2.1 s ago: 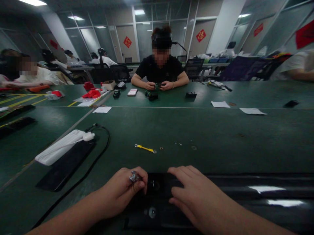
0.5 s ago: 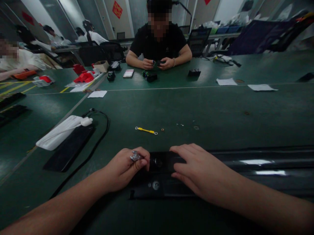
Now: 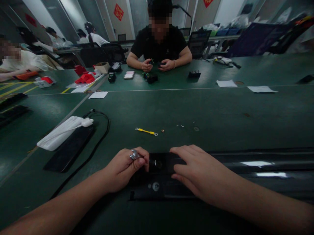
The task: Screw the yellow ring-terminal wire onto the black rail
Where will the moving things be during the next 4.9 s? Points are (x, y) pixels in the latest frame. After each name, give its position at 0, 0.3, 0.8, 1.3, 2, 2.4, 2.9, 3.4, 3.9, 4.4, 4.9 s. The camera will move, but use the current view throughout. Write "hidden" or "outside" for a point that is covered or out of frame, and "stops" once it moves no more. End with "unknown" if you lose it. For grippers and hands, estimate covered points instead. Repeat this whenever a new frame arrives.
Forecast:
small silver wrench: (134, 155) (134, 155) (135, 156) (134, 158) (136, 158) (136, 160) (136, 161) (136, 162) (135, 161) (135, 160) (137, 157)

